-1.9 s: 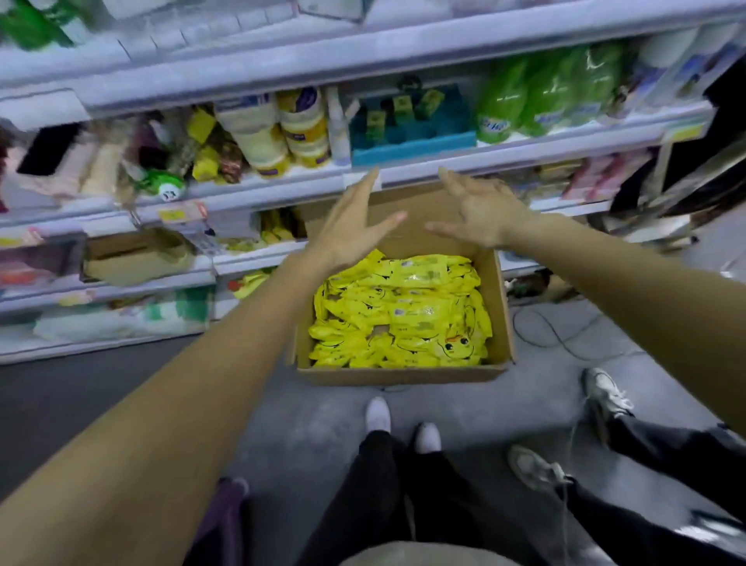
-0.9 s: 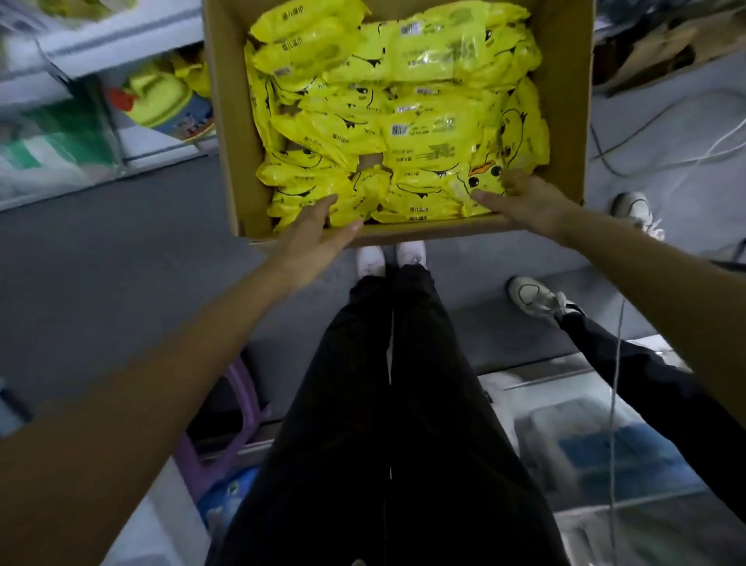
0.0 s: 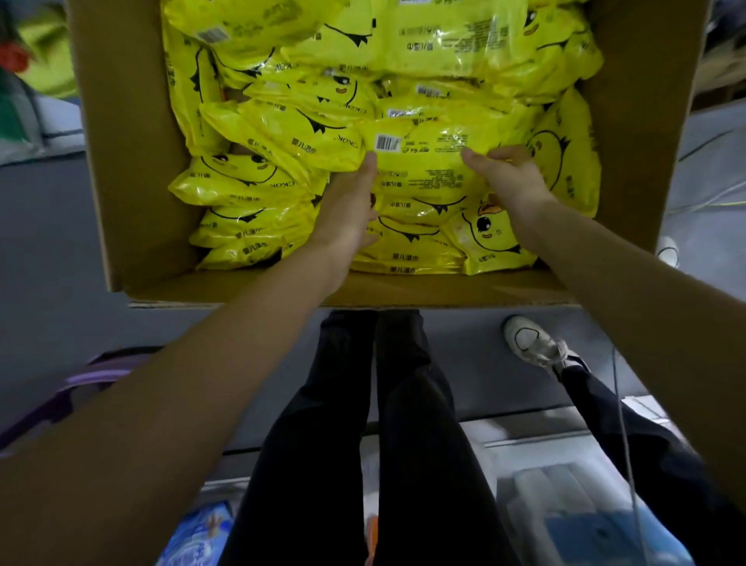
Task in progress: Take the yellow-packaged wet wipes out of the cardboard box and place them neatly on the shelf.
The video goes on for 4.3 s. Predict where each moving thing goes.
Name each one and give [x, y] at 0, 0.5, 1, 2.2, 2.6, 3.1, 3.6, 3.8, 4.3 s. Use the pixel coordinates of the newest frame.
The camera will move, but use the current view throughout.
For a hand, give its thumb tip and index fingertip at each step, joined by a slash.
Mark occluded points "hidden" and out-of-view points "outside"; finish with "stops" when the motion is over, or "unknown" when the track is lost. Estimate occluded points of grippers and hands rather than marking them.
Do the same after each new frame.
yellow duck wet wipes pack: [422, 160] [417, 182] [373, 197] [363, 195] [354, 190] [344, 226] hidden hidden hidden
yellow duck wet wipes pack: [443, 117] [443, 117] [443, 117] [384, 166] [382, 171] [395, 189] hidden hidden hidden
left hand: [369, 155]/[370, 172] [369, 147]/[376, 168] [376, 187]/[373, 184] [380, 137]/[380, 171] [379, 172]/[363, 176] [362, 205]/[362, 178] unknown
right hand: [461, 147]/[483, 152] [477, 126]/[440, 165] [448, 154]/[425, 171] [404, 174]/[391, 184] [416, 162]/[401, 195] [447, 155]/[444, 149] unknown

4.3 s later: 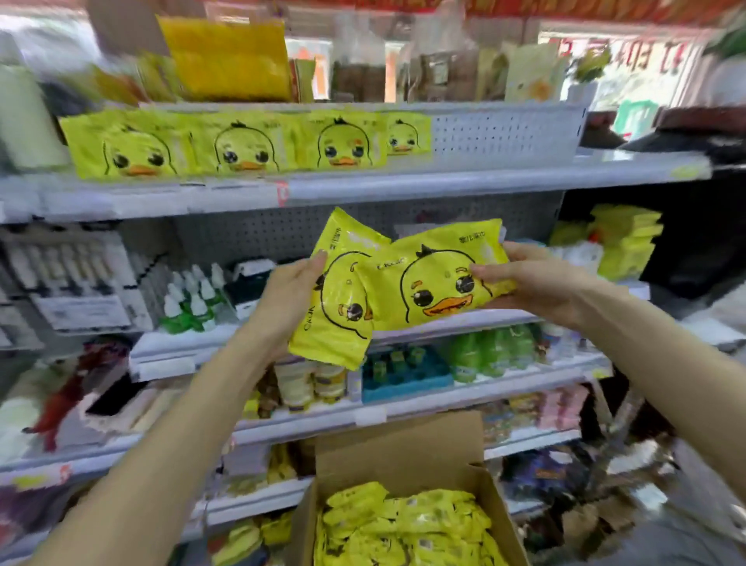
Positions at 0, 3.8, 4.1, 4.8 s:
yellow duck wet wipes pack: [342, 292] [410, 118] [410, 118] hidden
right hand: [469, 272]/[458, 260] [443, 122]/[455, 81] [445, 124]/[453, 75] [453, 376]/[444, 314]

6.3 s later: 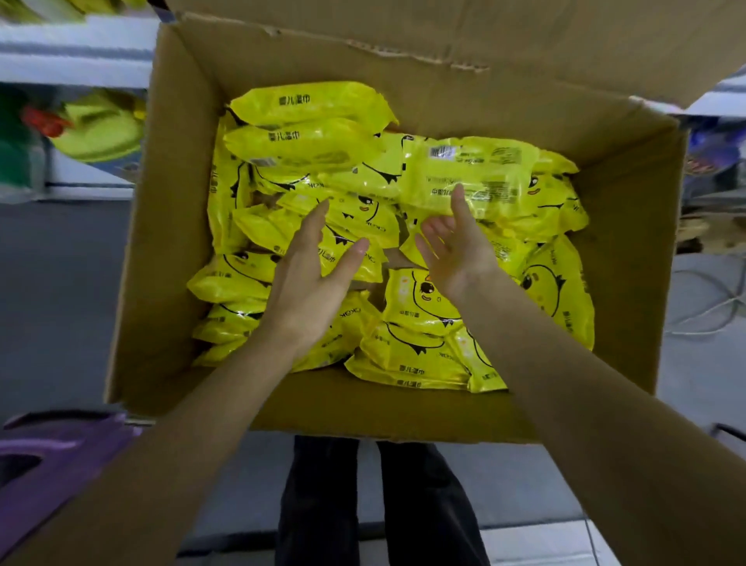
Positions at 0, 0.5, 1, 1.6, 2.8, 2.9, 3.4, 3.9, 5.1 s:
yellow duck wet wipes pack: [469, 177] [462, 186] [463, 265] [414, 282] [390, 345] [387, 307] [378, 280] [390, 286] hidden
yellow duck wet wipes pack: [545, 204] [545, 204] [545, 204] [545, 204] [545, 204] [545, 204] [526, 206] [515, 246] hidden
left hand: [361, 238]/[323, 194] [364, 230]/[344, 210] [448, 248]/[422, 226] [444, 236]/[409, 264] [409, 332]/[341, 294] [399, 286]/[329, 285] [355, 270]/[358, 287] [367, 273]/[362, 295] unknown
right hand: [450, 185]/[429, 213] [447, 199]/[443, 217] [465, 279]/[477, 263] [478, 275]/[435, 267] [412, 323]/[410, 311] [483, 255]/[481, 261] [524, 186]/[521, 206] [512, 252]/[528, 241] unknown

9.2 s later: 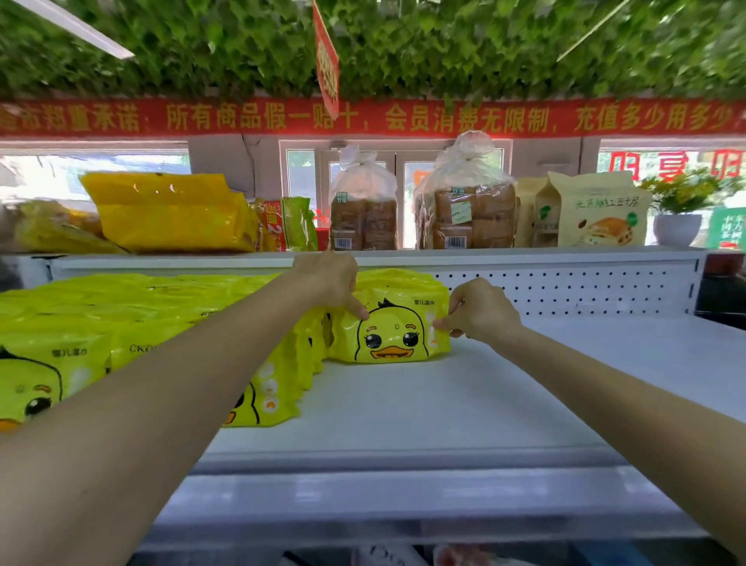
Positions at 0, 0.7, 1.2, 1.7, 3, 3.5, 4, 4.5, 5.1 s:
left hand: [374, 315]/[344, 293] [352, 369]/[344, 293] outside outside outside outside outside outside outside
right hand: [434, 325]/[453, 325] [448, 412]/[477, 309] outside unknown

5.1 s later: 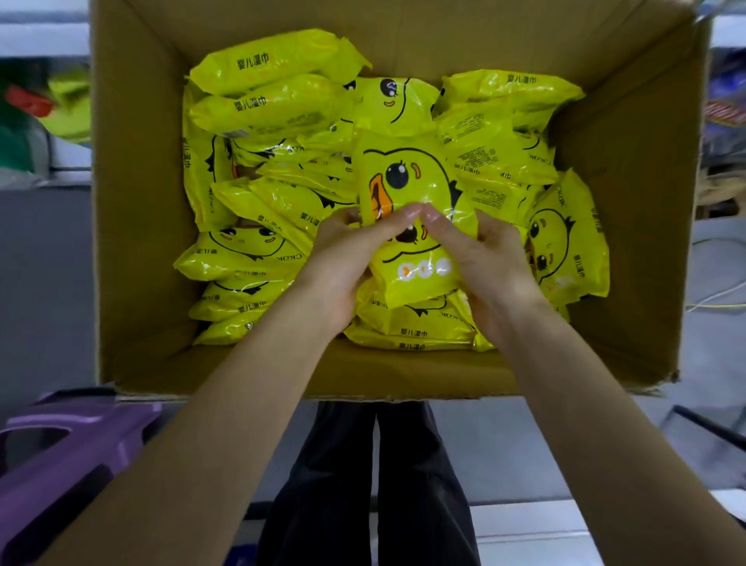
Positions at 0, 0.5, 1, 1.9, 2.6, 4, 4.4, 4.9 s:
yellow duck wet wipes pack: [413, 218] [401, 248] [344, 238] [301, 252] [301, 213] hidden hidden hidden
yellow duck wet wipes pack: [492, 196] [492, 196] [449, 229] [402, 250] [555, 180] hidden hidden hidden
left hand: [432, 201]/[394, 210] [383, 221]/[335, 212] [322, 235]/[291, 225] [273, 232]/[234, 249] [282, 85]/[252, 153] unknown
right hand: [412, 204]/[424, 207] [444, 205]/[443, 202] [487, 193]/[484, 227] [384, 234]/[413, 220] [541, 189]/[504, 188] unknown

